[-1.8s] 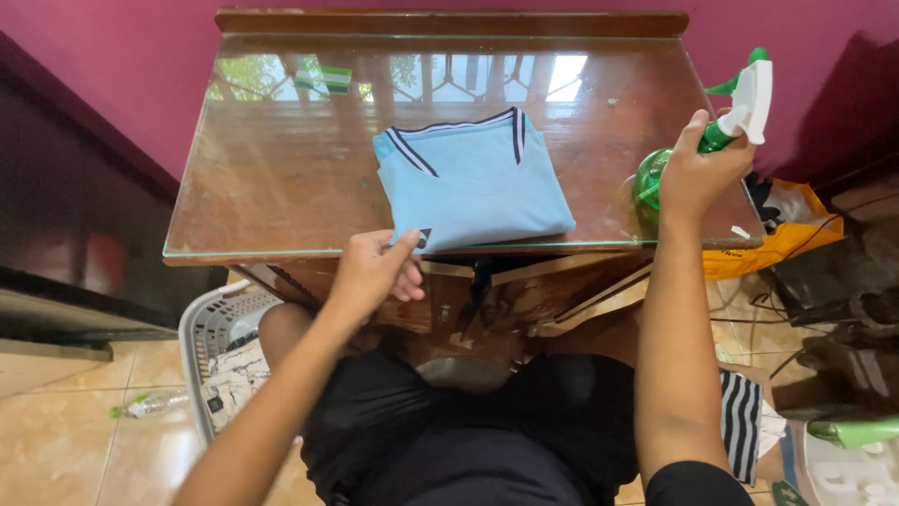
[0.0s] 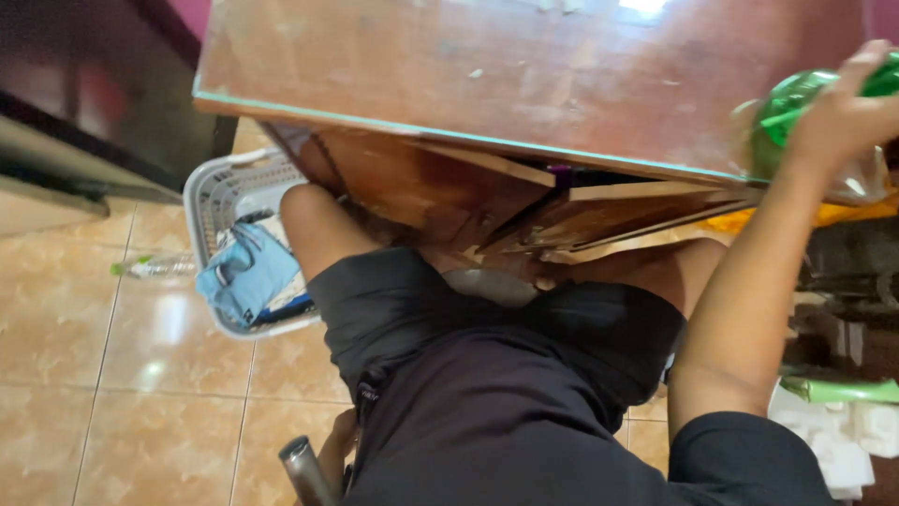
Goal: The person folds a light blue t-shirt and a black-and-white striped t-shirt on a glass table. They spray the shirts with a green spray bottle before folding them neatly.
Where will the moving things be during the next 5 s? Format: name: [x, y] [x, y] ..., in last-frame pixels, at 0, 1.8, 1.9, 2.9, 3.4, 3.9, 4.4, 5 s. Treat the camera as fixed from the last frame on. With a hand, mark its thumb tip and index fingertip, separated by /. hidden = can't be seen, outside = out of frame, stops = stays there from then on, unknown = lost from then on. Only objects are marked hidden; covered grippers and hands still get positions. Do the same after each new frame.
green spray bottle: [822, 101] [875, 88] stops
black-and-white striped t-shirt: hidden [802, 333] [825, 316] outside outside outside outside outside
left hand: [367, 399]/[365, 409] [304, 232]/[295, 207] [391, 248]/[383, 218] outside outside outside outside outside
right hand: [886, 48]/[886, 67] [857, 371]/[869, 363] outside outside outside outside outside outside

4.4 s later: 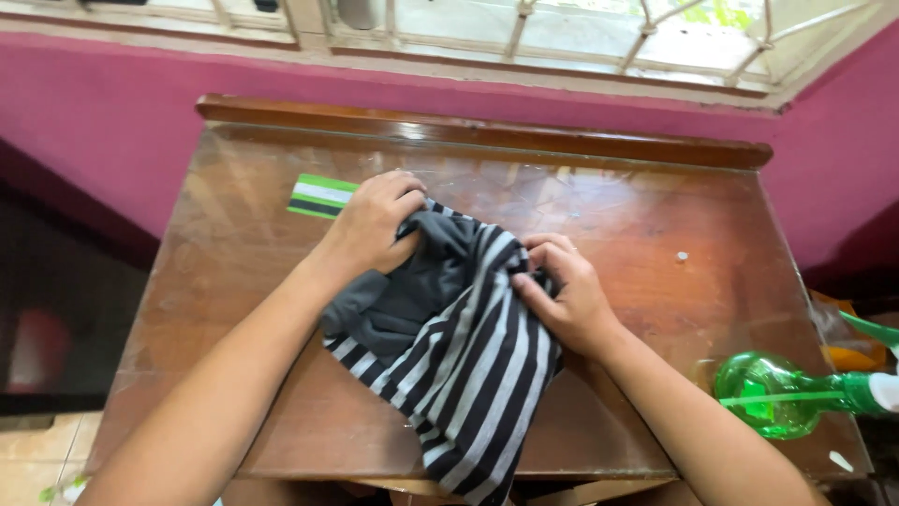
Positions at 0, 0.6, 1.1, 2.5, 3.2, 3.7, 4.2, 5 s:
black-and-white striped t-shirt: [447, 330] [441, 272] [400, 248] [429, 245] [410, 284] [418, 278] [423, 290] [449, 318]
left hand: [424, 230]/[423, 208] [322, 174]/[303, 124] [331, 156]/[327, 146] [442, 298]/[434, 302] outside [511, 381]/[487, 321] [507, 486]/[470, 449] [512, 367]/[493, 283]
right hand: [517, 278]/[527, 271] [593, 219]/[624, 189] [654, 222]/[644, 216] [700, 199]/[692, 190] [669, 188]/[658, 194] [535, 261]/[566, 224] [648, 228]/[640, 209] [547, 239]/[601, 192]

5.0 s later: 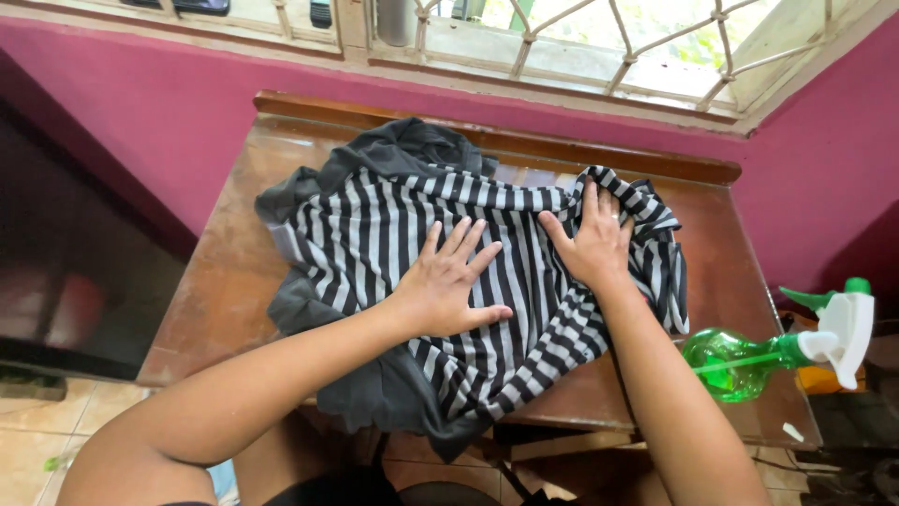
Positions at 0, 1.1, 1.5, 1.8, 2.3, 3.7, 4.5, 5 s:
black-and-white striped t-shirt: [457, 281] [453, 304] [458, 298] [455, 302] [453, 291] stops
left hand: [508, 315]/[495, 249] [398, 164]/[380, 148] [334, 105]/[331, 105] [380, 123]/[352, 104] [473, 178]/[467, 141] [427, 159]/[422, 143] [280, 23]/outside [287, 27]/outside
right hand: [543, 219]/[590, 186] [590, 217]/[611, 193] [530, 189]/[547, 192] [509, 229]/[511, 203] [546, 153]/[563, 139] [631, 163]/[627, 150] [631, 180]/[629, 163] [630, 177]/[628, 158]

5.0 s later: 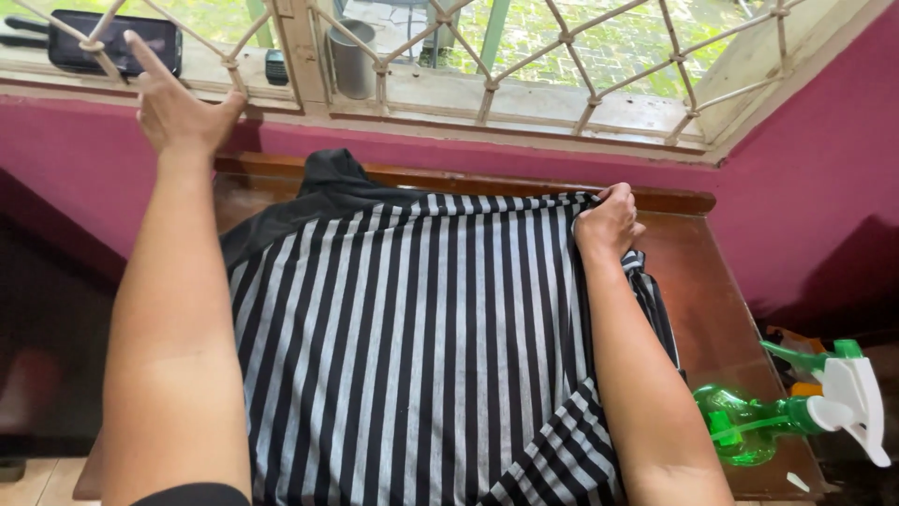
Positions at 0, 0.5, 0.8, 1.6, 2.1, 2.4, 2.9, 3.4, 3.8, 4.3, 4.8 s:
black-and-white striped t-shirt: [428, 344] [419, 343] [422, 339] [425, 333] [430, 325] [423, 334] stops
left hand: [241, 84]/[122, 34] [359, 127]/[364, 113] [434, 200]/[422, 183] [368, 160]/[371, 161] [357, 171]/[358, 154] [319, 146]/[284, 140] [351, 132]/[344, 128] [349, 141]/[297, 141] [326, 147]/[311, 156] [378, 182]/[347, 216] [312, 136]/[267, 91]
right hand: [606, 217]/[603, 198] [606, 218]/[602, 199] [605, 209]/[604, 201] [658, 216]/[651, 210] [713, 161]/[713, 157] [642, 216]/[665, 199] [649, 224]/[650, 207] [646, 220]/[649, 205] [643, 209]/[650, 207] [642, 208]/[650, 206] [643, 221]/[646, 204]

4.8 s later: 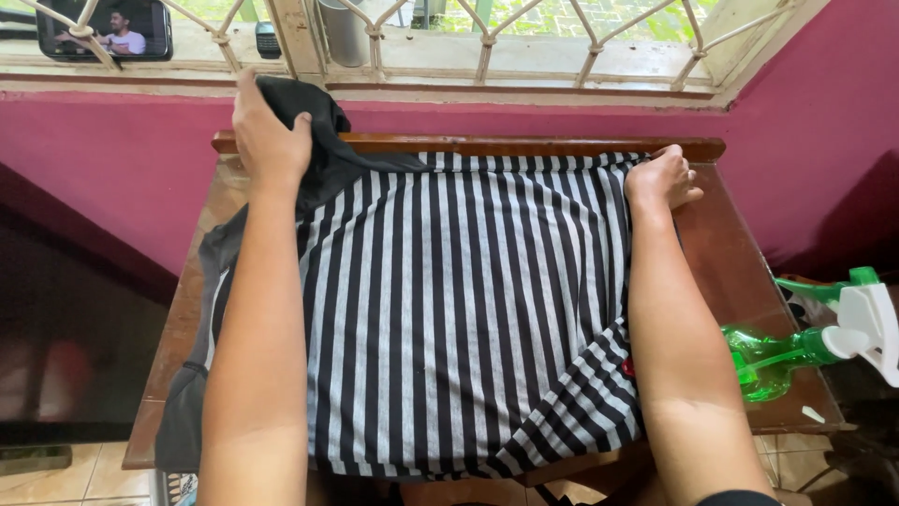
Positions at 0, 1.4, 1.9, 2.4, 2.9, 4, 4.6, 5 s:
left hand: [303, 111]/[252, 67] [250, 163]/[213, 135] [376, 147]/[374, 133] [354, 125]/[332, 91] [359, 174]/[339, 156] [459, 203]/[444, 171] [492, 210]/[452, 169] [477, 200]/[446, 164]
right hand: [651, 176]/[654, 157] [704, 157]/[704, 146] [696, 163]/[691, 148] [683, 148]/[686, 140] [669, 179]/[680, 184] [664, 176]/[705, 171] [683, 163]/[685, 164] [562, 253]/[567, 254]

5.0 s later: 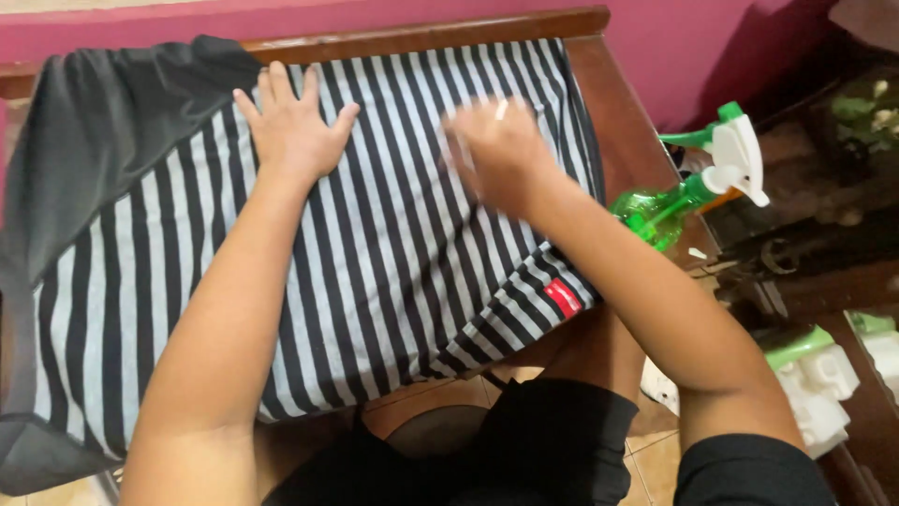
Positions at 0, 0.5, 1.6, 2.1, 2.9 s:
green spray bottle: [674, 205] [674, 205] [671, 187] [625, 37] [625, 37]
black-and-white striped t-shirt: [330, 239] [360, 227] [330, 236] [330, 236] [353, 242]
left hand: [354, 102]/[310, 66] [353, 106]/[308, 68] [348, 106]/[304, 68] [351, 102]/[306, 69] [301, 245]/[287, 205]
right hand: [451, 143]/[457, 143] [615, 292]/[612, 298] [637, 207]/[667, 205] [600, 90]/[652, 59] [632, 166]/[642, 175]

